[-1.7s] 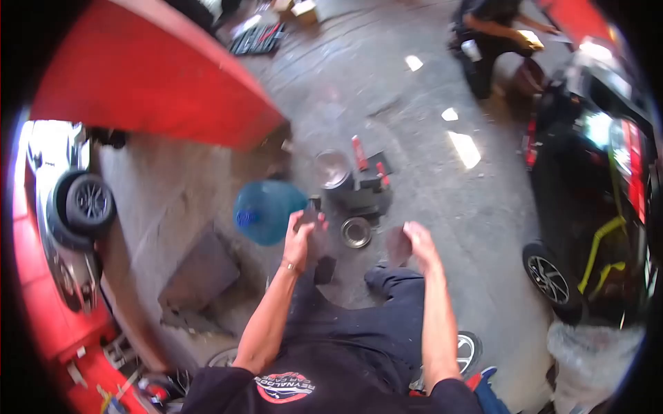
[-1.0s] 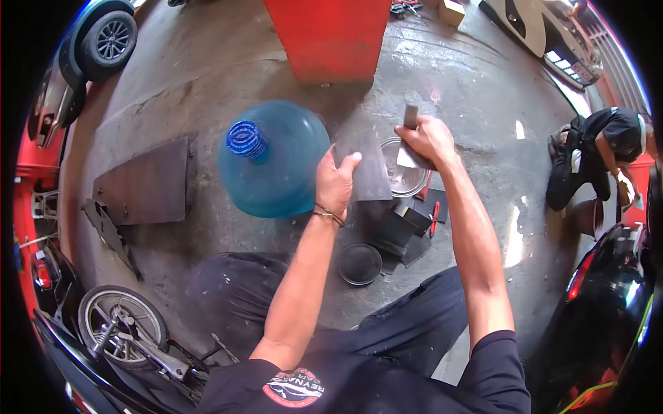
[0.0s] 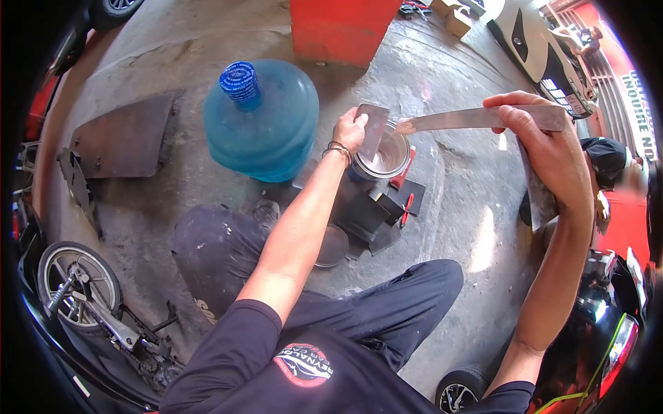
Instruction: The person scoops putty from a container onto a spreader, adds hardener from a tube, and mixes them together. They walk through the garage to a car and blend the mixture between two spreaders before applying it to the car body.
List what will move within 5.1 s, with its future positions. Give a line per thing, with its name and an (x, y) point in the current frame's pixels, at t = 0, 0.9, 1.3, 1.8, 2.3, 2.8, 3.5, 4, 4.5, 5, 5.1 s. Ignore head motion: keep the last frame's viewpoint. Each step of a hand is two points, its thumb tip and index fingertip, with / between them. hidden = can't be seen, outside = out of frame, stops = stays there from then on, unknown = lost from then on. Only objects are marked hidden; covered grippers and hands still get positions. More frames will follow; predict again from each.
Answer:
metal spreader with putty dab: (372, 130) (389, 142) (365, 122) (374, 100) (418, 123) (467, 133) (460, 155) (466, 194) (461, 195) (458, 216) (459, 218)
plain metal spreader: (539, 197) (553, 236) (465, 186) (409, 163) (436, 195) (441, 182) (468, 176) (466, 215) (459, 215) (457, 233) (458, 235)
long metal stirring stick: (479, 119) (477, 144) (495, 152) (433, 145) (407, 163) stops
red hardener tube: (403, 170) (403, 170) (403, 170) (403, 170) (403, 170) (403, 170) (461, 212) (469, 317) (511, 338) (498, 396) (487, 400)
left hand: (365, 114)/(369, 112) (381, 123)/(385, 119) (355, 106)/(344, 102) (350, 86)/(354, 81) (403, 99)/(409, 96) (456, 107)/(450, 101) (457, 134)/(461, 138) (467, 176)/(467, 180) (465, 175)/(464, 180) (467, 197)/(463, 201) (466, 199)/(463, 203)
right hand: (505, 111)/(492, 108) (538, 139)/(521, 132) (513, 146)/(502, 143) (415, 134)/(418, 140) (450, 183)/(449, 183) (454, 165)/(451, 159) (462, 205)/(465, 210) (457, 319)/(456, 307) (504, 327)/(500, 320) (503, 389)/(487, 382) (494, 398)/(477, 388)

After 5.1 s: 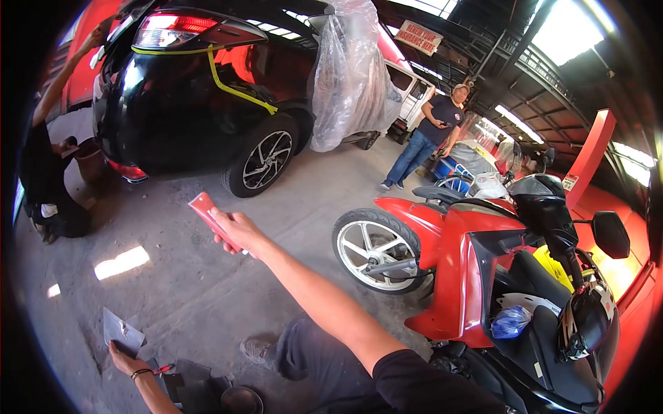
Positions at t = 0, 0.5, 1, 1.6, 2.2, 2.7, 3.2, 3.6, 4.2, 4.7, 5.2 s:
metal spreader with putty dab: (122, 332) (131, 328) (127, 335) (170, 337) (169, 334) (145, 334) (137, 338) (142, 332) stops
red hardener tube: (217, 223) (239, 233) (221, 240) (282, 184) (190, 258) (174, 268) (155, 309) (158, 306) stops
left hand: (108, 340)/(112, 336) (114, 334)/(117, 329) (110, 339)/(114, 335) (150, 340)/(156, 336) (149, 338)/(155, 334) (130, 341)/(135, 330) (121, 345)/(122, 342) (125, 337)/(125, 332) (127, 333)/(130, 327) stops
right hand: (214, 209)/(217, 232) (230, 238)/(241, 245) (215, 228)/(222, 246) (291, 177)/(270, 185) (180, 258)/(187, 261) (149, 244)/(155, 263) (144, 312)/(144, 306) (139, 302)/(148, 305) (134, 295)/(145, 303) (136, 309)/(144, 310) (140, 314)/(152, 311)

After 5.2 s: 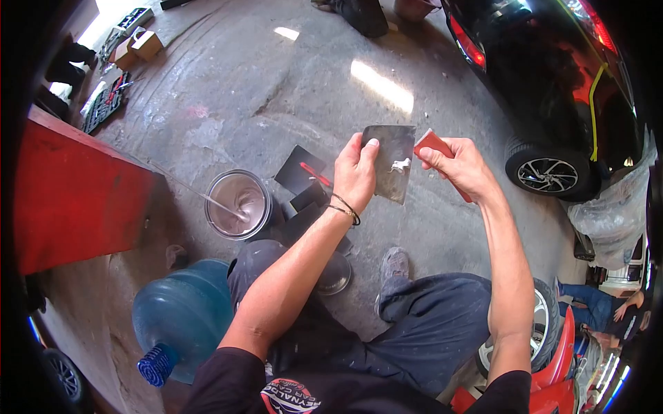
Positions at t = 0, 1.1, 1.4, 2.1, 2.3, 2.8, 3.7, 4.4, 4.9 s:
metal spreader with putty dab: (388, 162) (391, 169) (371, 150) (350, 138) (335, 125) (336, 153) (625, 166) (648, 265) (636, 252)
red hardener tube: (442, 165) (436, 155) (450, 160) (288, 186) (287, 202) (287, 202) (287, 202) hidden hidden
left hand: (373, 140)/(378, 140) (377, 146)/(380, 148) (352, 132)/(354, 132) (319, 132)/(330, 125) (305, 121)/(307, 119) (314, 133)/(303, 135) (625, 149)/(615, 150) (649, 257)/(646, 261) (637, 248)/(636, 249)
right hand: (420, 151)/(425, 162) (424, 156)/(430, 153) (431, 135)/(431, 142) (271, 193)/(292, 169) (283, 201)/(291, 171) (472, 119)/(474, 109) (613, 236)/(605, 246) (643, 270)/(640, 266) (613, 294)/(611, 296)

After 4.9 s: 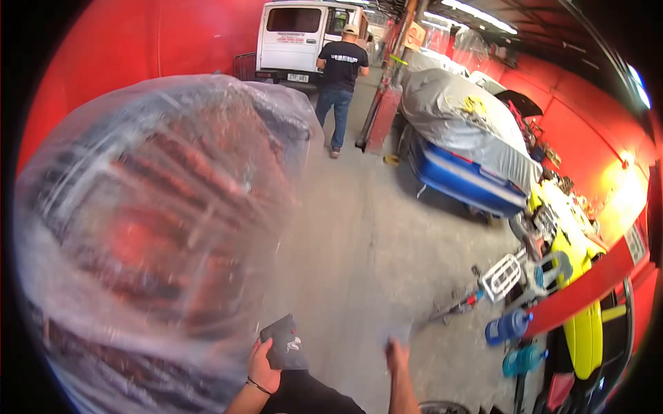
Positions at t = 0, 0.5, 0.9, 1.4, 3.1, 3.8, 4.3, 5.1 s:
metal spreader with putty dab: (283, 344) (366, 153) (348, 122) (352, 79) hidden (376, 65) (365, 63) (373, 54)
plain metal spreader: (398, 334) (401, 166) (396, 107) (390, 121) hidden hidden (384, 71) (383, 78)
left hand: (268, 339)/(272, 332) (362, 144)/(361, 143) (346, 116)/(346, 121) (349, 77)/(349, 78) unknown
right hand: (392, 344)/(395, 340) (401, 223)/(402, 224) (393, 107)/(395, 109) (393, 119)/(390, 121) unknown

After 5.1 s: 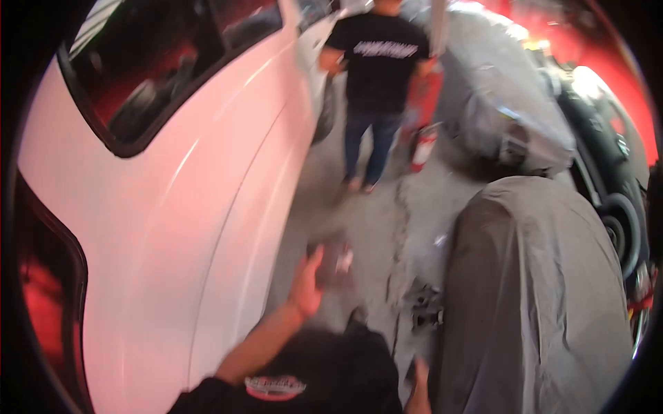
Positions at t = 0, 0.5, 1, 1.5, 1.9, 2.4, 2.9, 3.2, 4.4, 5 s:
metal spreader with putty dab: (331, 264) (321, 101) (344, 59) (352, 40) (366, 26) (370, 18) (374, 12) (377, 9) outside outside
plain metal spreader: (411, 373) (396, 139) (393, 107) (381, 70) hidden hidden hidden (394, 24) outside (387, 2)
left hand: (321, 248)/(336, 243) (314, 96)/(319, 97) (339, 57)/(341, 58) (349, 38)/(349, 40) (362, 24)/(363, 26) (367, 17)/(368, 18) (373, 11)/(372, 12) (376, 7)/(376, 8) outside outside
right hand: (416, 357)/(413, 358) (396, 134)/(396, 139) (399, 102)/(395, 106) (382, 66)/(382, 70) (388, 57)/(387, 59) (407, 38)/(408, 37) (399, 30)/(399, 32) (397, 23)/(395, 25) outside (386, 2)/(387, 2)

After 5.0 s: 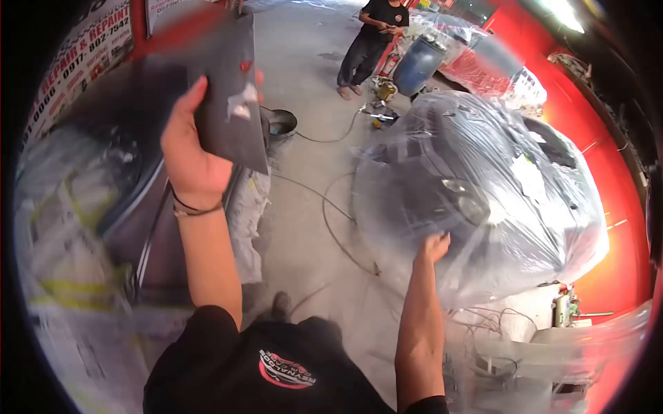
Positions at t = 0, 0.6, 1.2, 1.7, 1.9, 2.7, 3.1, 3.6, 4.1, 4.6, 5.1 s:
metal spreader with putty dab: (230, 98) (316, 93) (301, 29) (299, 7) (302, 2) outside outside outside outside outside outside
plain metal spreader: (443, 236) (384, 156) (365, 86) (342, 53) (335, 44) (324, 34) (330, 11) (335, 7) (338, 4) (348, 7) hidden
left hand: (197, 88)/(236, 63) (306, 88)/(311, 89) (303, 31)/(296, 27) (296, 5)/(297, 6) outside/(299, 1) outside outside outside outside outside outside
right hand: (440, 232)/(445, 232) (385, 146)/(384, 151) (360, 85)/(364, 90) (347, 66)/(347, 70) (333, 42)/(335, 47) (323, 32)/(323, 35) (329, 10)/(330, 12) (317, 15)/(317, 17) (338, 3)/(338, 4) (348, 6)/(348, 7) (360, 7)/(359, 8)

